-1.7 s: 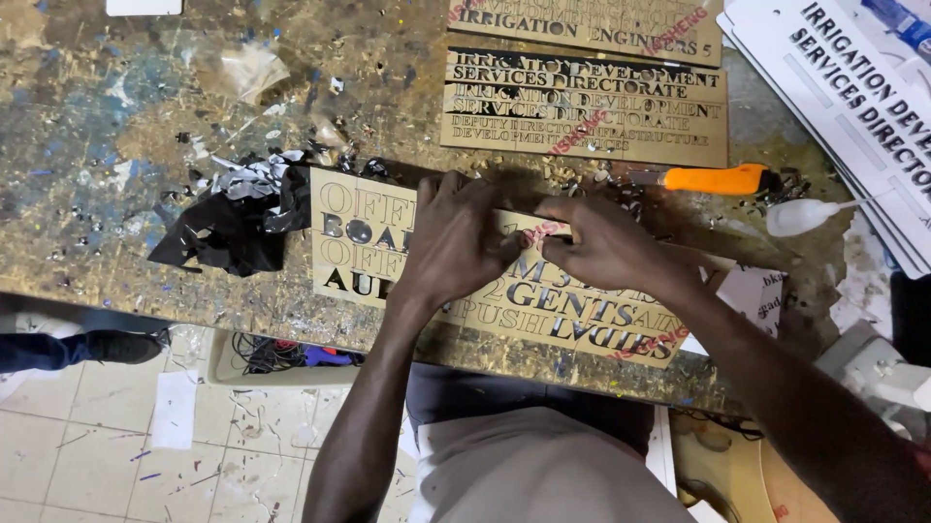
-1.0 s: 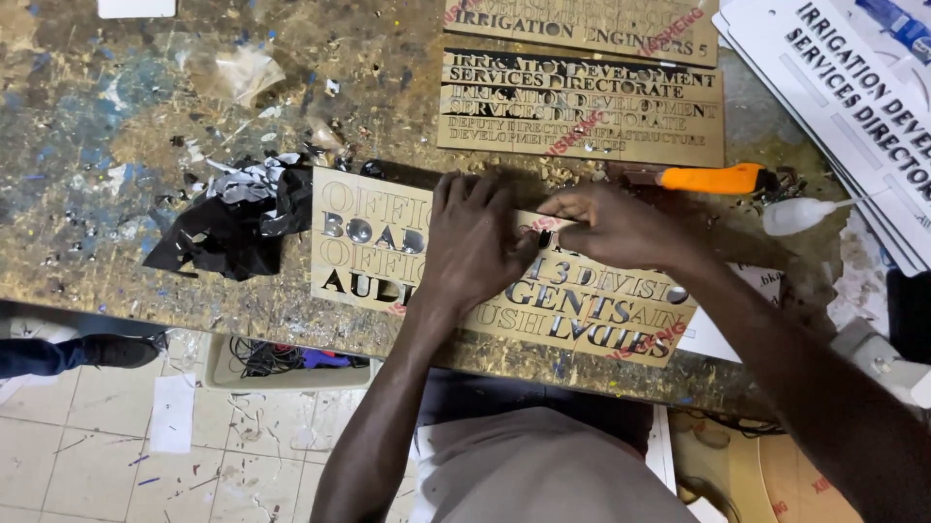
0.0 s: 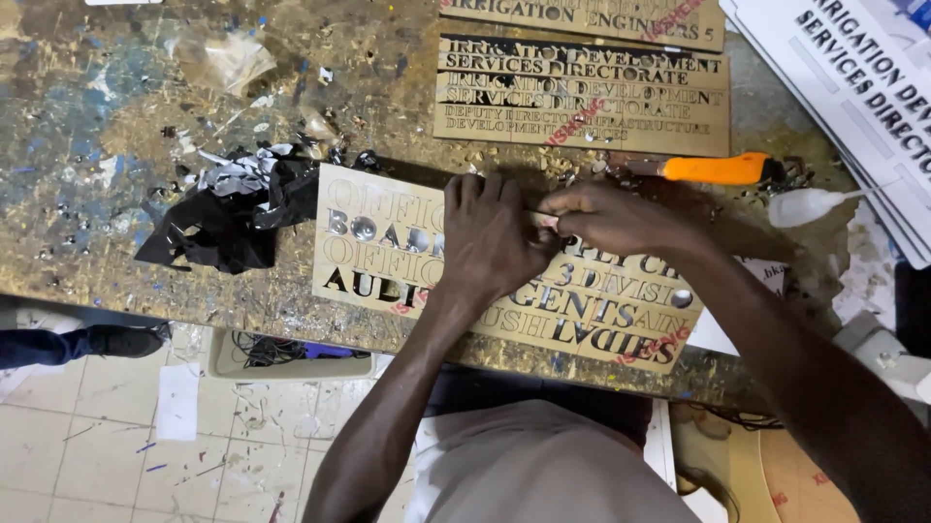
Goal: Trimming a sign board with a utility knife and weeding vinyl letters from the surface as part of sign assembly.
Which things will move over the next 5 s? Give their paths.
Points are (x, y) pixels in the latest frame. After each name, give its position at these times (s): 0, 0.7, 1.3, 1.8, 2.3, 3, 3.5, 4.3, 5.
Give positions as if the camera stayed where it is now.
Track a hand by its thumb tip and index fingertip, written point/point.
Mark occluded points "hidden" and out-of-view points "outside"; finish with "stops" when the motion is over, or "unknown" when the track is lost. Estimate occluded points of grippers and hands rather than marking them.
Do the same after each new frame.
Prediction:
left hand: (546, 237)/(520, 213) (560, 239)/(523, 216) (555, 241)/(545, 210) (544, 247)/(531, 223) (543, 248)/(532, 220) (542, 252)/(535, 220) (537, 256)/(529, 225) (538, 260)/(534, 229) (524, 254)/(531, 221)
right hand: (557, 225)/(532, 223) (563, 201)/(544, 218) (564, 213)/(553, 231) (563, 225)/(545, 224) (570, 223)/(552, 224) (569, 227)/(548, 225) (571, 223)/(549, 220) (566, 225)/(542, 221) (571, 228)/(549, 217)

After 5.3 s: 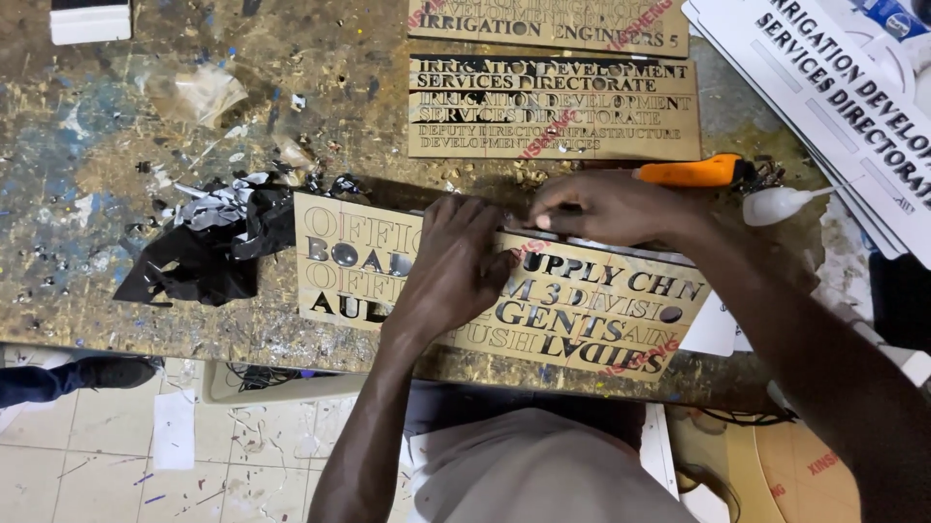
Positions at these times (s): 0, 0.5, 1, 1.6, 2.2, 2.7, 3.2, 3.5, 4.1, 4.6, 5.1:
left hand: (504, 269)/(507, 236) (508, 261)/(509, 224) (512, 263)/(499, 231) (504, 271)/(499, 231) (504, 279)/(488, 251) (513, 262)/(506, 245) (504, 270)/(501, 245) (492, 265)/(491, 257) (494, 265)/(499, 245) (499, 265)/(489, 256) (492, 242)/(498, 220)
right hand: (554, 223)/(528, 219) (524, 261)/(504, 220) (528, 232)/(509, 232) (520, 222)/(507, 232) (533, 230)/(522, 231) (520, 233)/(500, 243) (537, 226)/(520, 229) (529, 243)/(511, 244) (520, 247)/(508, 248) (567, 226)/(555, 231) (599, 260)/(579, 228)

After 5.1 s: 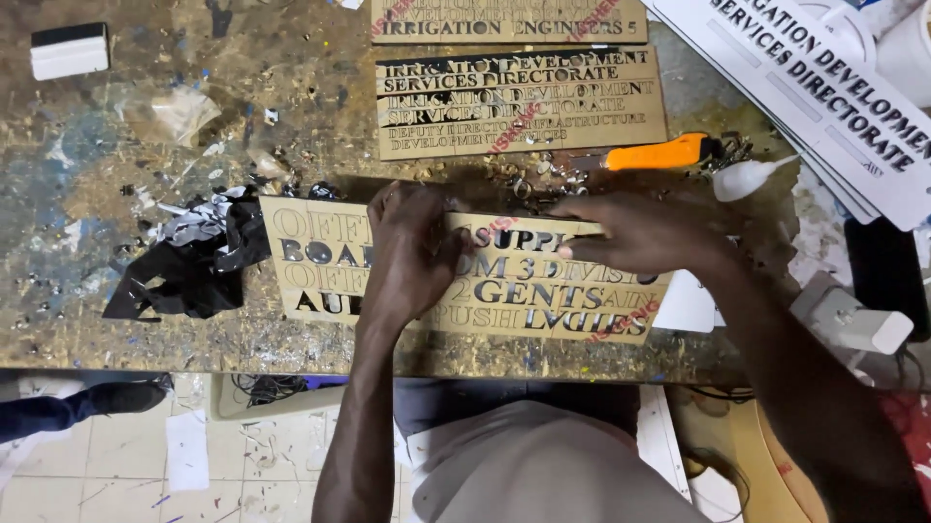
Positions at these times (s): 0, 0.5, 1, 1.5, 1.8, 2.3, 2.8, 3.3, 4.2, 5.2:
tan lettered sign board reading BOADROOM, SUPPLY CHN, AUDIT: (465, 270) (464, 269) (459, 264) (464, 266) (465, 263) (459, 262) (463, 262) (464, 259) (458, 258) (452, 257)
left hand: (462, 236)/(464, 214) (453, 233)/(455, 208) (520, 247)/(520, 206) (573, 257)/(556, 214) (578, 259)/(562, 218) (576, 251)/(554, 213) (575, 252)/(558, 212) (573, 244)/(564, 198) (569, 242)/(558, 201) (600, 252)/(591, 209)
right hand: (568, 246)/(548, 217) (664, 235)/(686, 178) (624, 272)/(645, 234) (641, 267)/(681, 202) (634, 266)/(633, 237) (651, 249)/(641, 248) (633, 274)/(634, 238) (636, 269)/(693, 180) (629, 259)/(617, 235) (595, 260)/(637, 199)

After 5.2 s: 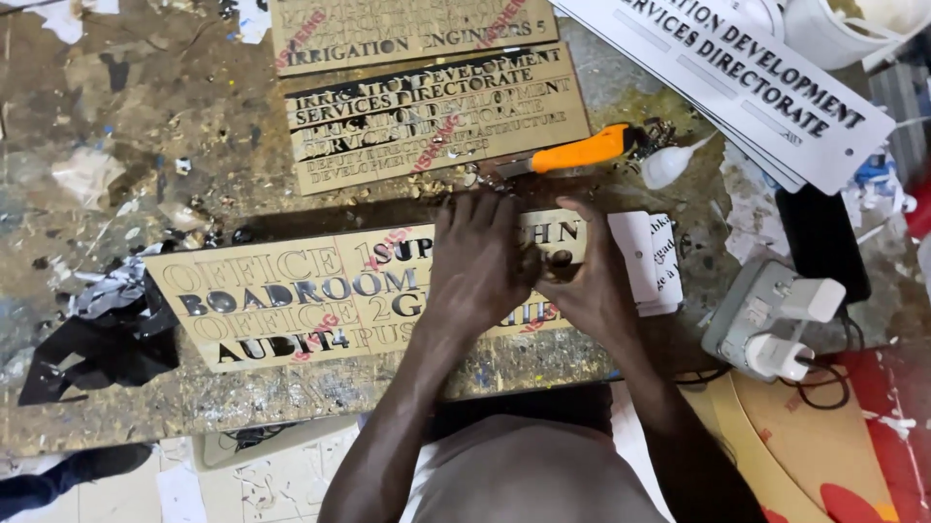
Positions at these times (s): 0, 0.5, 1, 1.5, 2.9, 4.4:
tan lettered sign board reading BOADROOM, SUPPLY CHN, AUDIT: (381, 288) (380, 289) (394, 293) (389, 290) (401, 285) (401, 297)
left hand: (531, 262)/(515, 219) (514, 272)/(511, 218) (525, 271)/(522, 225) (517, 284)/(526, 218) (510, 285)/(518, 277) (528, 270)/(502, 228)
right hand: (527, 270)/(559, 203) (545, 278)/(564, 198) (546, 285)/(540, 248) (546, 262)/(548, 258) (556, 246)/(562, 251) (545, 239)/(560, 247)

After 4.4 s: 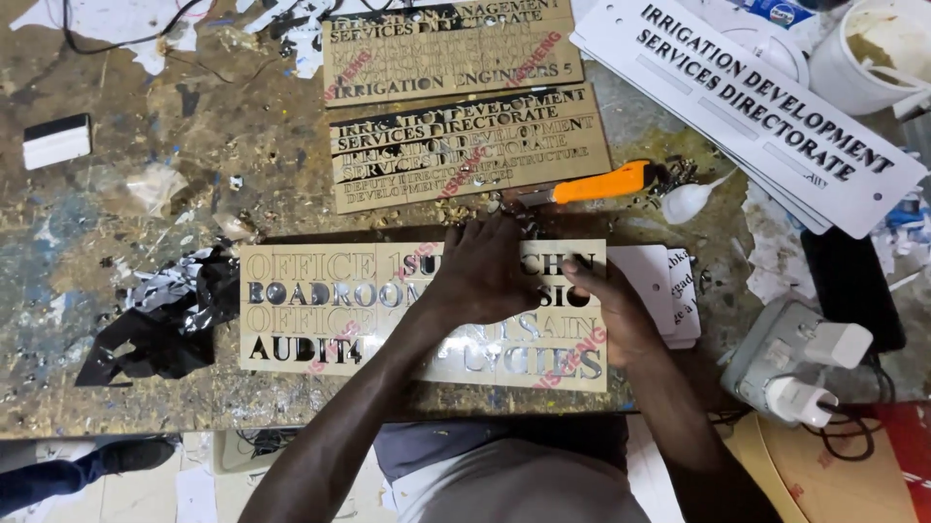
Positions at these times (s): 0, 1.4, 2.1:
left hand: (544, 294)/(521, 252) (515, 299)/(522, 254) (539, 300)/(523, 249)
right hand: (562, 265)/(577, 273) (575, 272)/(579, 286) (584, 283)/(578, 267)

